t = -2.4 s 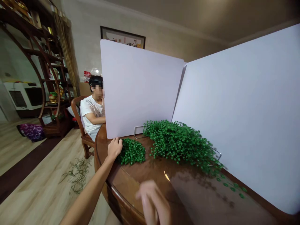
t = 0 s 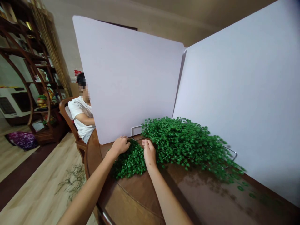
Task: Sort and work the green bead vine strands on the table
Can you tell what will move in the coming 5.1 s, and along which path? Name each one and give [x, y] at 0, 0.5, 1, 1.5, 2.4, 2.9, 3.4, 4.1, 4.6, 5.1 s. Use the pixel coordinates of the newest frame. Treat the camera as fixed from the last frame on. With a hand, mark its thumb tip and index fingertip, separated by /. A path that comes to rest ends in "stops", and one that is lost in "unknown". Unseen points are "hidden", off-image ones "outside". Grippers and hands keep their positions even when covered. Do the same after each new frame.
left hand: [129, 142]/[131, 142] [118, 141]/[121, 140] [127, 140]/[127, 140] [127, 141]/[128, 141] [118, 143]/[119, 145] [118, 144]/[119, 143] [116, 158]/[118, 154] [106, 157]/[108, 153] [132, 154]/[135, 148] [179, 139]/[174, 125]
right hand: [146, 140]/[142, 141] [146, 141]/[142, 142] [145, 141]/[141, 142] [146, 141]/[141, 142] [145, 141]/[140, 142] [136, 142]/[134, 145] [139, 144]/[134, 145] [165, 148]/[161, 150] [180, 134]/[180, 125] [190, 135]/[187, 133]

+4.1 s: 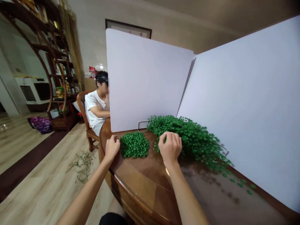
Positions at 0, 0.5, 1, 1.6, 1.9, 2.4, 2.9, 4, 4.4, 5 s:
green bead vine strand: hidden hidden hidden [211, 150] [214, 170] [175, 170] [176, 160] [178, 176] [167, 168] [171, 170]
left hand: [117, 140]/[119, 138] [139, 139]/[142, 135] [179, 134]/[176, 121] [175, 134]/[171, 121] [173, 135]/[172, 123] [178, 135]/[172, 121] [167, 134]/[171, 128] [175, 166]/[172, 167] [168, 156]/[165, 156] [168, 159]/[166, 157]
right hand: [166, 135]/[163, 137] [180, 128]/[181, 121] [188, 129]/[185, 128] [182, 132]/[179, 133] [180, 148]/[177, 150] [179, 156]/[187, 173] [179, 136]/[180, 148] [175, 152]/[171, 156] [170, 156]/[168, 157] [175, 156]/[174, 163]

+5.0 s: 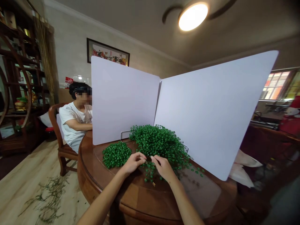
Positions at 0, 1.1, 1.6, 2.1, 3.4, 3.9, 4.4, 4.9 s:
left hand: [148, 160]/[146, 160] [150, 173]/[150, 166] [148, 162]/[145, 164] [149, 164]/[147, 165] [149, 164]/[147, 166] [149, 163]/[146, 165] [150, 163]/[148, 165] [148, 165]/[148, 166]
right hand: [153, 157]/[153, 164] [152, 162]/[149, 160] [149, 170]/[148, 164] [150, 162]/[148, 163] [149, 167]/[148, 164] [149, 166]/[148, 164] [150, 165]/[147, 161] [151, 165]/[147, 164]

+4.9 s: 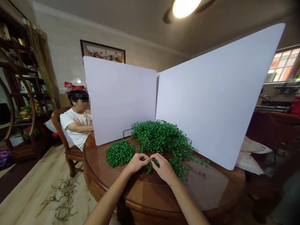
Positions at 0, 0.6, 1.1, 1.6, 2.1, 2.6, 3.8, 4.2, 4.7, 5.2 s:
green bead vine strand: [153, 166] [154, 168] [156, 175] [158, 176] [157, 170] [156, 172] [155, 165] [161, 175] [169, 173] [163, 173]
left hand: [151, 161]/[150, 162] [149, 164]/[149, 166] [151, 167]/[152, 166] [154, 167]/[153, 164] [150, 163]/[151, 162] [150, 162]/[151, 165] [149, 160]/[150, 161] [151, 166]/[152, 167] [150, 166]/[151, 164] [150, 164]/[150, 161]
right hand: [153, 161]/[150, 160] [153, 160]/[149, 160] [148, 152]/[145, 148] [142, 141]/[139, 141] [151, 157]/[150, 160] [152, 161]/[150, 160] [152, 160]/[148, 160] [157, 154]/[155, 154] [137, 147]/[133, 145] [146, 146]/[145, 149]

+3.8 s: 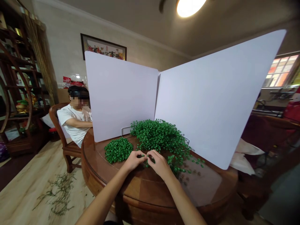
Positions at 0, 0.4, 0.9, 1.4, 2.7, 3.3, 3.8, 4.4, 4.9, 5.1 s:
green bead vine strand: [152, 162] [158, 172] [166, 170] [160, 170] [159, 173] [158, 174] [158, 174] [158, 175] [157, 174] [167, 172]
left hand: [147, 157]/[148, 159] [148, 163]/[150, 165] [147, 163]/[149, 161] [148, 161]/[147, 158] [146, 155]/[146, 154] [147, 158]/[146, 158] [148, 157]/[146, 160] [147, 157]/[146, 162] [150, 161]/[149, 164] [150, 163]/[150, 165]
right hand: [149, 158]/[146, 157] [155, 152]/[153, 152] [135, 144]/[132, 143] [145, 144]/[143, 146] [148, 156]/[145, 156] [147, 154]/[145, 154] [148, 155]/[146, 156] [149, 159]/[149, 161] [150, 151]/[148, 150] [141, 146]/[138, 144]

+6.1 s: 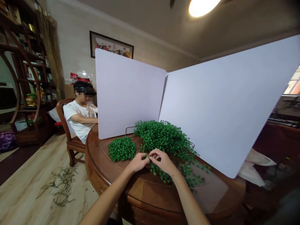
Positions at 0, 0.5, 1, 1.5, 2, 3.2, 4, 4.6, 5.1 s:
green bead vine strand: [164, 175] [162, 176] [167, 175] [169, 176] [167, 177] [164, 177] [165, 177] [168, 177] [173, 175]
left hand: [150, 159]/[149, 163] [148, 159]/[146, 163] [149, 167]/[150, 170] [151, 168]/[152, 172] [151, 168]/[151, 172] [152, 168]/[151, 172] [150, 162]/[151, 169] [153, 168]/[153, 174] [156, 167]/[157, 172]
right hand: [151, 157]/[150, 157] [151, 159]/[152, 159] [159, 148]/[162, 149] [132, 136]/[133, 134] [155, 143]/[155, 147] [140, 146]/[138, 145] [153, 161]/[152, 161] [156, 149]/[158, 150] [133, 137]/[132, 135]

